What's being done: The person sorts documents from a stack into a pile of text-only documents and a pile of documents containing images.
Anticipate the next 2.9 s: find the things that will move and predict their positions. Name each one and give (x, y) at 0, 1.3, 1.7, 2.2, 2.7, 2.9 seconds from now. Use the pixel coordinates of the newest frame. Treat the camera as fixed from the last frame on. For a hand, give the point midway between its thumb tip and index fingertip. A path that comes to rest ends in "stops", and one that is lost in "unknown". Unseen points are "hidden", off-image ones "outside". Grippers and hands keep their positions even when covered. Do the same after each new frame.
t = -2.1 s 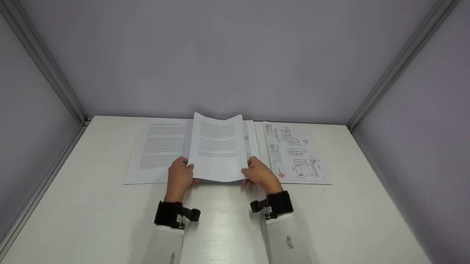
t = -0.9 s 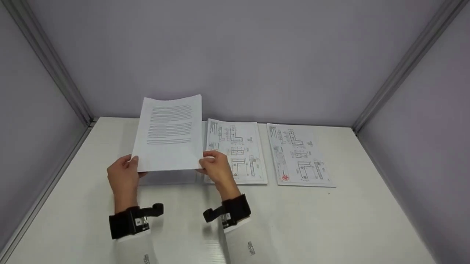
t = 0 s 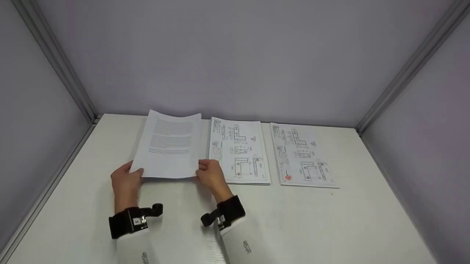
left hand: (141, 165) (131, 172) (137, 172) (137, 171) (135, 170) (134, 166)
right hand: (199, 166) (201, 168) (195, 175) (195, 174) (195, 169) (201, 163)

